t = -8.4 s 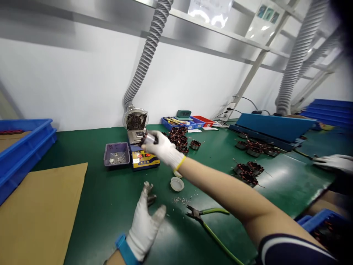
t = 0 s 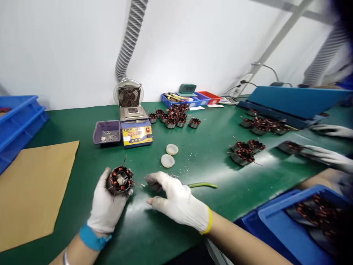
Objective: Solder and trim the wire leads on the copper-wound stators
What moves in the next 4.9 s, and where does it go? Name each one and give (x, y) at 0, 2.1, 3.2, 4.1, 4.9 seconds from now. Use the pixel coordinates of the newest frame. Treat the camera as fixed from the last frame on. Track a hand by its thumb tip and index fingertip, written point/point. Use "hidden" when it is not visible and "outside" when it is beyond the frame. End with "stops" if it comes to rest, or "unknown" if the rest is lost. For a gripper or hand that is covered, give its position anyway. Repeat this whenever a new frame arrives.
copper-wound stator: hidden (123, 181) (121, 178) (133, 189) (126, 188)
right hand: (150, 199)/(146, 179) (173, 167)/(172, 173) (142, 181)/(141, 181) (153, 174)/(151, 177) (163, 162)/(159, 161)

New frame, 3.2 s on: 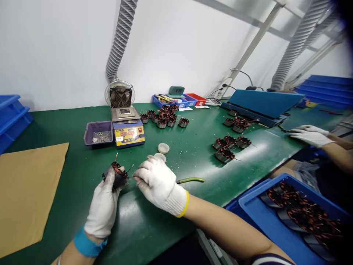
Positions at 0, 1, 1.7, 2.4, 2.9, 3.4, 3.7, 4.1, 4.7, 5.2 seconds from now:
copper-wound stator: (116, 177) (129, 186) (121, 186) (126, 183) (133, 185) (124, 186) (121, 183) (132, 189) (123, 185) (126, 180)
left hand: (114, 168)/(119, 167) (86, 179)/(125, 165) (115, 169)/(119, 171) unknown
right hand: (136, 178)/(136, 178) (147, 171)/(146, 174) (156, 159)/(153, 158) (149, 189)/(147, 186) (152, 183)/(154, 184) (151, 183)/(151, 185) (155, 168)/(154, 166) (159, 155)/(154, 162) (144, 179)/(145, 181) (133, 201)/(135, 178)

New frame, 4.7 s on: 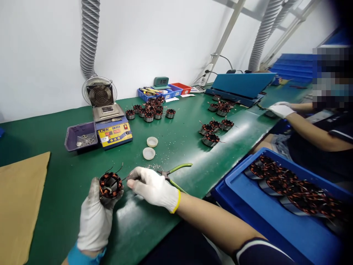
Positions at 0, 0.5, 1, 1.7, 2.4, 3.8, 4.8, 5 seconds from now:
copper-wound stator: (110, 188) (113, 182) (133, 199) (141, 208) (139, 210) (145, 216) (142, 227) (141, 229)
green-handled wire cutters: (172, 177) (172, 177) (172, 177) (178, 172) (164, 184) (166, 189) (164, 195) (166, 196)
left hand: (97, 177)/(106, 176) (105, 175)/(106, 174) (135, 194)/(138, 185) (152, 217)/(147, 191) (148, 196)/(145, 189) (158, 227)/(157, 191) (141, 247)/(154, 195) (138, 249)/(153, 199)
right hand: (131, 178)/(133, 180) (122, 203)/(123, 178) (150, 208)/(144, 178) (190, 179)/(187, 169) (174, 190)/(161, 171) (175, 196)/(172, 185) (174, 203)/(170, 193) (175, 205)/(173, 196)

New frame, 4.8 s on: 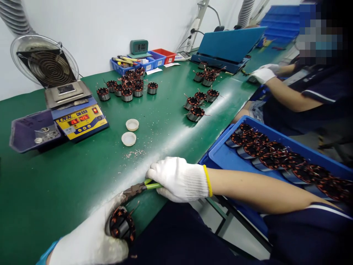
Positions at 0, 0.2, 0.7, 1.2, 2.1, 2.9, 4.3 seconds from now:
copper-wound stator: (122, 225) (122, 225) (121, 216) (121, 217) (121, 216) (94, 191) (99, 193)
green-handled wire cutters: (145, 185) (146, 187) (142, 186) (139, 186) (142, 184) (135, 172) (139, 176)
left hand: (122, 245)/(135, 186) (120, 247)/(135, 189) (132, 218)/(130, 178) (134, 218)/(133, 175) (129, 214)/(133, 184) (110, 188)/(83, 181) (118, 189)/(93, 183)
right hand: (156, 190)/(153, 179) (158, 191)/(156, 182) (154, 193)/(147, 180) (151, 193)/(147, 181) (153, 190)/(150, 181) (143, 181)/(136, 163) (146, 186)/(142, 175)

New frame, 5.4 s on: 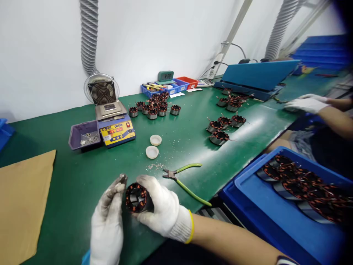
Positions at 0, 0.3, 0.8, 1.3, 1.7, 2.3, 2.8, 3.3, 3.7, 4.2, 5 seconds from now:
copper-wound stator: (138, 199) (150, 190) (152, 194) (162, 146) (153, 155) (148, 163) (154, 145) (152, 149) (156, 141) (152, 133) (108, 96)
left hand: (119, 194)/(117, 189) (126, 184)/(125, 185) (131, 195)/(130, 195) (131, 186)/(131, 183) (138, 190)/(121, 167) (136, 188)/(128, 173) (132, 185)/(126, 174) (132, 184)/(127, 173) (132, 186)/(127, 174) (132, 186)/(127, 174) (130, 186)/(131, 176)
right hand: (136, 213)/(137, 180) (152, 201)/(146, 174) (155, 206)/(146, 177) (167, 156)/(156, 140) (158, 167)/(146, 149) (154, 176)/(138, 155) (160, 153)/(150, 141) (160, 155)/(150, 142) (154, 140)/(155, 141) (150, 132)/(151, 133) (111, 99)/(108, 97)

